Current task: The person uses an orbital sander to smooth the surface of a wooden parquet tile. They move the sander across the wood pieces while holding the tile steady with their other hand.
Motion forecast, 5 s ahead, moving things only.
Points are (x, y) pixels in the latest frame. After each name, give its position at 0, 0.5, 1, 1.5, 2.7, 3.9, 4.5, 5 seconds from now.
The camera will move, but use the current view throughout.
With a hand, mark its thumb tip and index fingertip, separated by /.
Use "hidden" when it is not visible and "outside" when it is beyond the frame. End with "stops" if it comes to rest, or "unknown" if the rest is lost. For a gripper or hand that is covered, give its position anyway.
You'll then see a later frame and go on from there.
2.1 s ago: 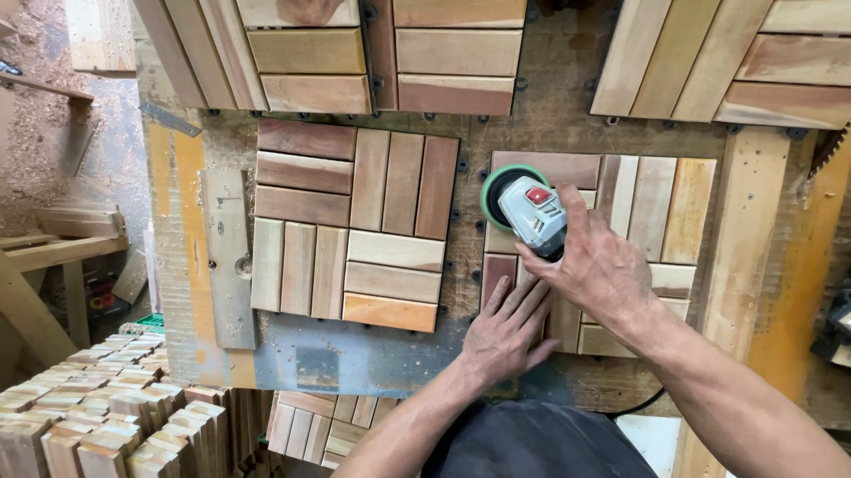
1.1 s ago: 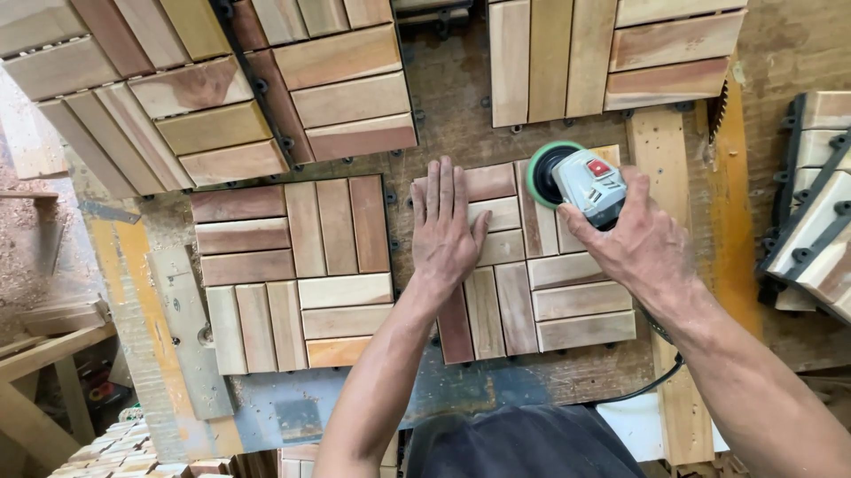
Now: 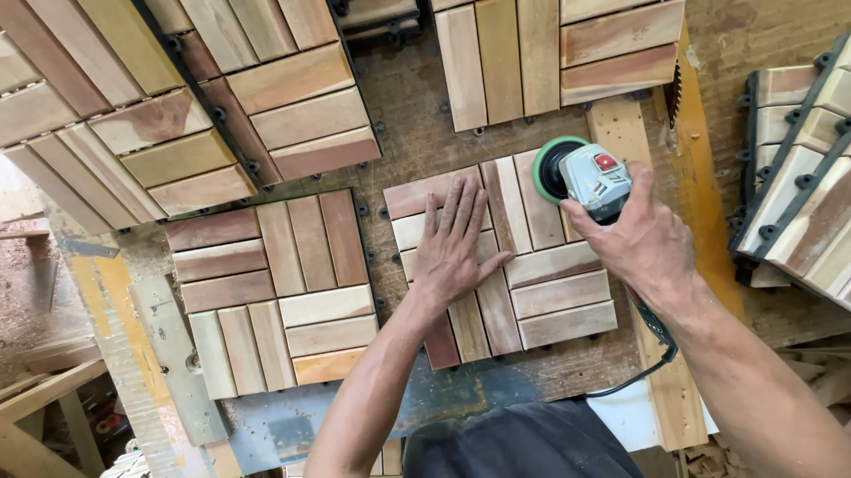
orbital sander with green pad: (594, 182) (585, 173) (583, 170) (599, 168) (568, 179) (614, 264) (606, 220) (605, 216)
left hand: (515, 254)/(482, 189) (502, 240)/(459, 189) (504, 238)/(466, 190) (497, 235)/(469, 191) (496, 233)/(468, 191) (459, 239)/(453, 194) (468, 235)/(459, 198) (470, 234)/(460, 201)
right hand: (568, 205)/(629, 175) (562, 196)/(623, 162) (558, 194)/(618, 160) (572, 186)/(636, 161) (546, 205)/(602, 170) (587, 293)/(643, 247) (579, 250)/(618, 190) (583, 243)/(611, 178)

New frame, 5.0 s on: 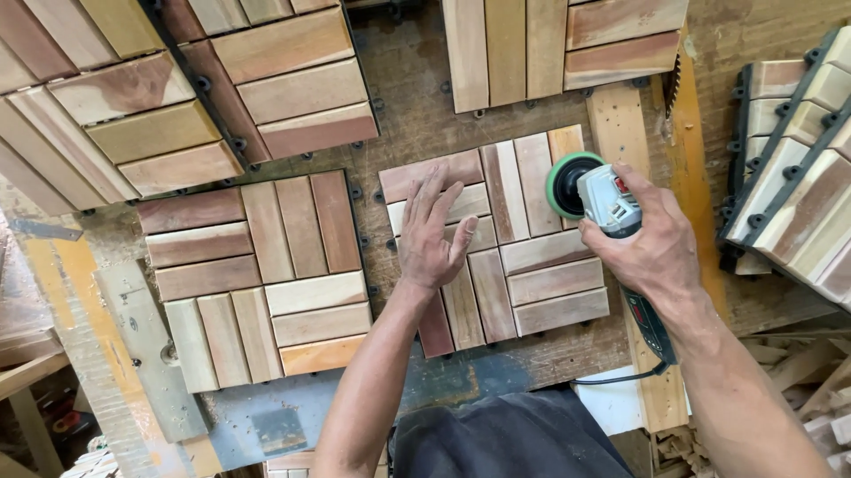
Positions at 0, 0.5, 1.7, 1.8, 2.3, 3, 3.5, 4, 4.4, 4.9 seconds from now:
orbital sander with green pad: (609, 202) (595, 199) (538, 166) (523, 169) (548, 233) (627, 192) (592, 167) (559, 169) (599, 159) (575, 160)
left hand: (473, 219)/(462, 185) (477, 219)/(461, 186) (474, 219)/(456, 185) (471, 219)/(454, 183) (453, 194)/(420, 156) stops
right hand: (587, 229)/(617, 163) (569, 223)/(601, 163) (512, 183)/(537, 125) (498, 190)/(521, 130) (527, 257)/(542, 200) (602, 209)/(634, 156) (567, 185)/(597, 126) (531, 192)/(559, 131) (575, 176)/(608, 123) (549, 180)/(581, 120)

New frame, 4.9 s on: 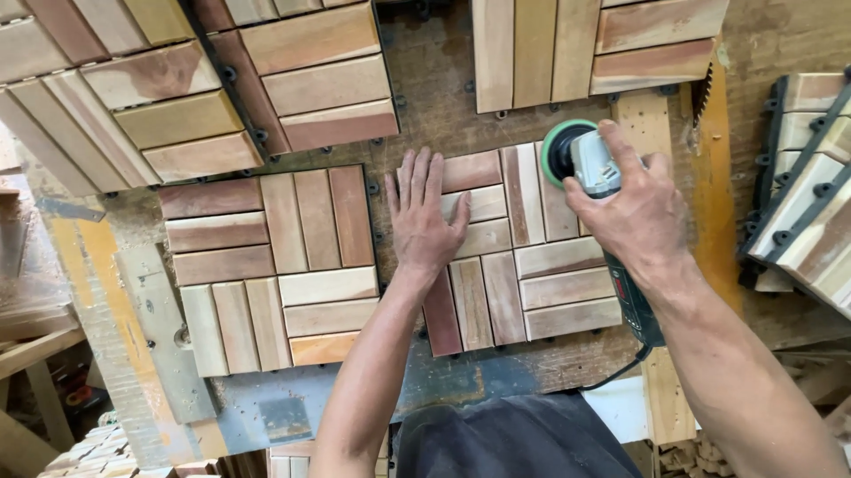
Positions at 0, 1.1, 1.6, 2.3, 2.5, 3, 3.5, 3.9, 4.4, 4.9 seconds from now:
orbital sander with green pad: (596, 166) (623, 166) (626, 165) (569, 177) (564, 193) (563, 257) (553, 176) (602, 271) (621, 296) (631, 313)
left hand: (468, 193)/(439, 156) (466, 195)/(440, 158) (467, 195)/(440, 157) (465, 193)/(440, 156) (456, 189)/(440, 156) (456, 190)/(439, 158) (456, 190)/(439, 157) (512, 244)/(488, 189) (518, 308)/(522, 259) (599, 214)/(629, 173)
right hand: (568, 185)/(605, 126) (594, 181)/(635, 118) (595, 178)/(638, 120) (543, 196)/(574, 137) (543, 214)/(567, 157) (547, 282)/(558, 228) (531, 197)/(553, 138) (583, 292)/(605, 240) (596, 312)/(626, 264) (602, 328)/(639, 286)

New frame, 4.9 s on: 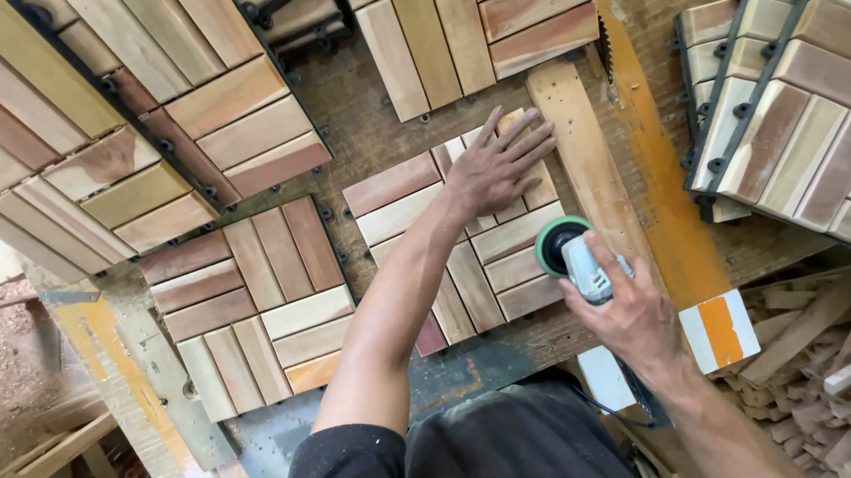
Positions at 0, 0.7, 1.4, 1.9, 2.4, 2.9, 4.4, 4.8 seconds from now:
orbital sander with green pad: (588, 268) (506, 257) (577, 237) (520, 264) (571, 282) (541, 299) (521, 331) (495, 297)
left hand: (544, 182)/(559, 137) (448, 183)/(451, 153) (440, 178)/(439, 150) (440, 179)/(438, 148) (440, 180)/(438, 150) (441, 178)/(441, 152) (444, 182)/(437, 151) (427, 187)/(422, 160)
right hand: (564, 289)/(589, 241) (489, 283)/(496, 228) (552, 265)/(580, 204) (502, 299)/(516, 235) (551, 319)/(574, 251) (521, 330)/(539, 275) (507, 357)/(510, 306) (488, 327)/(482, 276)

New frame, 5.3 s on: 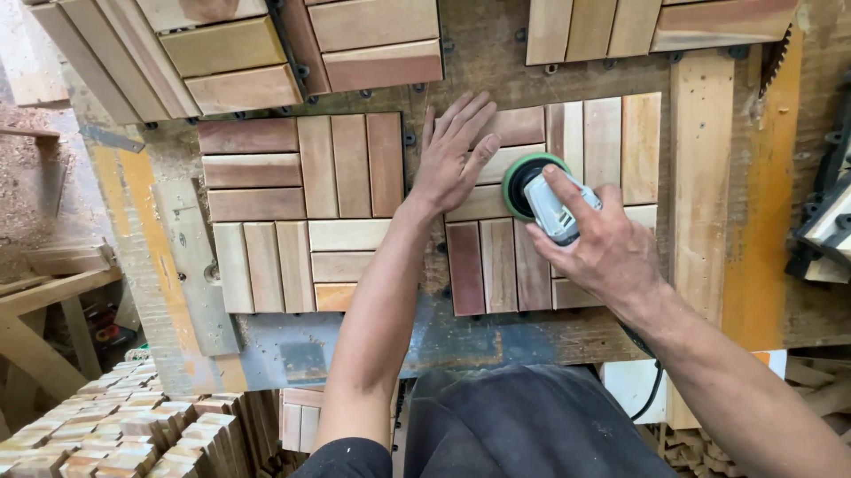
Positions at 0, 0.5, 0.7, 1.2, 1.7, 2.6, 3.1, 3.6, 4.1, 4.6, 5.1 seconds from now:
orbital sander with green pad: (553, 206) (553, 277) (542, 324) (528, 243) (520, 310) (492, 274) (479, 260) (515, 234) (485, 240) (485, 284) (548, 226)
left hand: (498, 142)/(496, 105) (489, 141)/(495, 108) (489, 143)/(494, 109) (482, 138)/(495, 109) (483, 182)/(488, 142) (474, 354)/(470, 344) (439, 329)/(438, 323) (483, 315)/(444, 280) (485, 314)/(420, 281) (483, 315)/(422, 281) (504, 313)/(452, 264)
right hand: (534, 231)/(550, 172) (535, 313)/(547, 250) (530, 353)/(528, 302) (512, 276)/(516, 212) (512, 343)/(503, 288) (484, 306)/(471, 251) (475, 292)/(458, 240) (507, 260)/(501, 201) (476, 269)/(466, 213) (482, 312)/(463, 262) (534, 252)/(538, 193)

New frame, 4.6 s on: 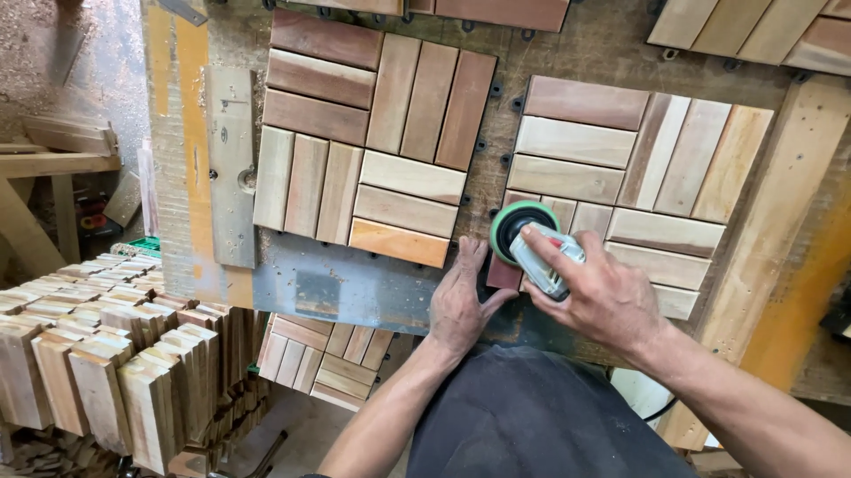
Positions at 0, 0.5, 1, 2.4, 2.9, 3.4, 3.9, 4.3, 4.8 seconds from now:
orbital sander with green pad: (543, 258) (626, 215) (667, 205) (579, 202) (628, 202) (698, 162) (668, 149) (627, 148) (601, 141)
left hand: (519, 290)/(469, 240) (539, 294)/(503, 231) (559, 268)/(524, 201) (540, 276)/(510, 224) (566, 254)/(533, 192) (583, 223)/(550, 149) (575, 261)/(553, 198) stops
right hand: (530, 285)/(526, 229) (601, 238)/(628, 177) (631, 225)/(681, 165) (554, 221)/(579, 164) (599, 223)/(635, 165) (677, 161)/(722, 116) (643, 151)/(684, 111) (600, 150)/(638, 105) (575, 149)/(609, 100)

